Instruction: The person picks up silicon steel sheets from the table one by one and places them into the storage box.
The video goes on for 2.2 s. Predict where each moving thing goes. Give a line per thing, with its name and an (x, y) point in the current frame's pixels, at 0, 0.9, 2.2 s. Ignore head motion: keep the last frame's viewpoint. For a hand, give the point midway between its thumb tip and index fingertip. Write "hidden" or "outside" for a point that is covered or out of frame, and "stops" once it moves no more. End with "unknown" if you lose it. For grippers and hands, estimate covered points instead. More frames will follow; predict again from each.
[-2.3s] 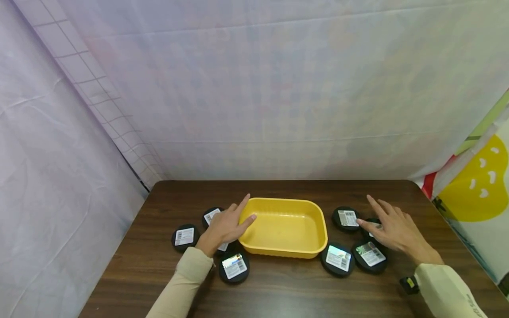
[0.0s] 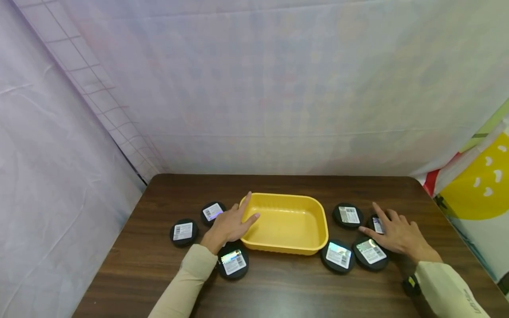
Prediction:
black round silicon steel sheet with label: (382, 226) (385, 220) (356, 206)
right hand: (372, 213) (377, 206) (347, 195)

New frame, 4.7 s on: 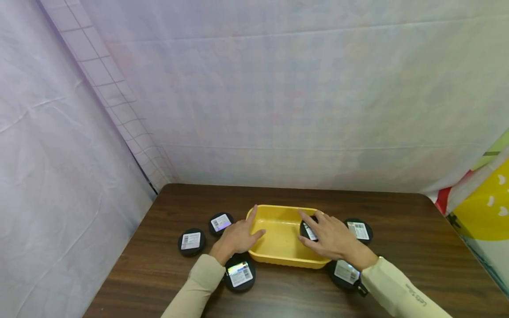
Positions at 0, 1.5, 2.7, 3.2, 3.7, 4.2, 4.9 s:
black round silicon steel sheet with label: (313, 231) (306, 238) (305, 241) stops
right hand: (304, 222) (297, 232) (297, 231) (300, 224) (312, 218) (330, 220) (353, 235)

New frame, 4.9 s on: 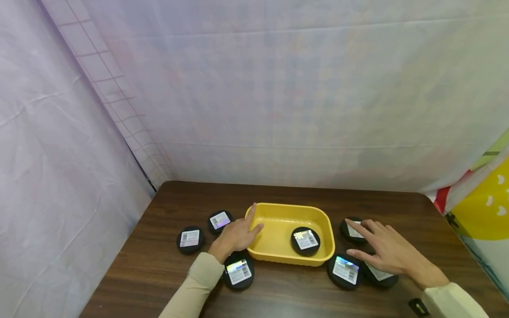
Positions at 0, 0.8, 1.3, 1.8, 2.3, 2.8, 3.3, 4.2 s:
black round silicon steel sheet with label: (379, 270) (379, 270) (379, 270) (379, 270) (379, 270) (377, 268) (378, 265) (377, 257)
right hand: (352, 234) (374, 257) (376, 266) (371, 266) (362, 262) (361, 259) (363, 255) (363, 245)

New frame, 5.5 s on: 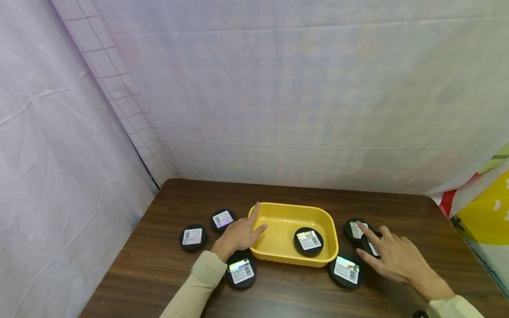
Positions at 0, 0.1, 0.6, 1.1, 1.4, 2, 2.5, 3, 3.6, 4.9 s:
black round silicon steel sheet with label: (377, 247) (376, 245) (369, 238) (364, 235) (359, 232) (347, 227) (340, 223) (332, 221) (323, 221) (314, 223)
right hand: (361, 235) (360, 234) (354, 226) (350, 224) (345, 222) (335, 216) (328, 214) (321, 212) (311, 213) (303, 217)

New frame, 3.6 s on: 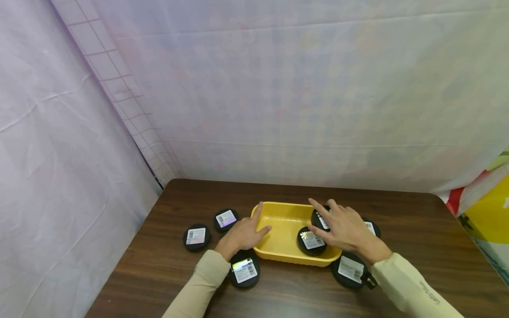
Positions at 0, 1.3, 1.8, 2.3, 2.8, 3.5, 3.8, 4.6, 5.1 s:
black round silicon steel sheet with label: (326, 220) (317, 222) stops
right hand: (314, 212) (306, 216) (306, 217) (305, 219) (305, 220) (306, 219) (306, 219) (312, 213) (329, 205)

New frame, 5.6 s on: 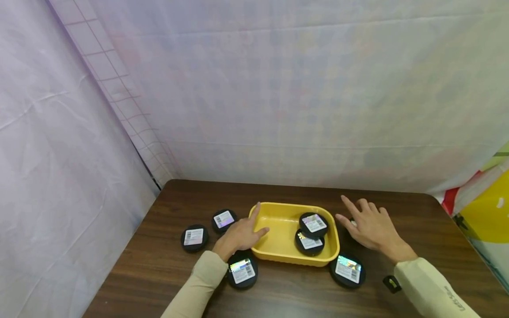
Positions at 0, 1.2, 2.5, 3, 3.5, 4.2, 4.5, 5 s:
right hand: (344, 205) (351, 212) (350, 215) (351, 218) stops

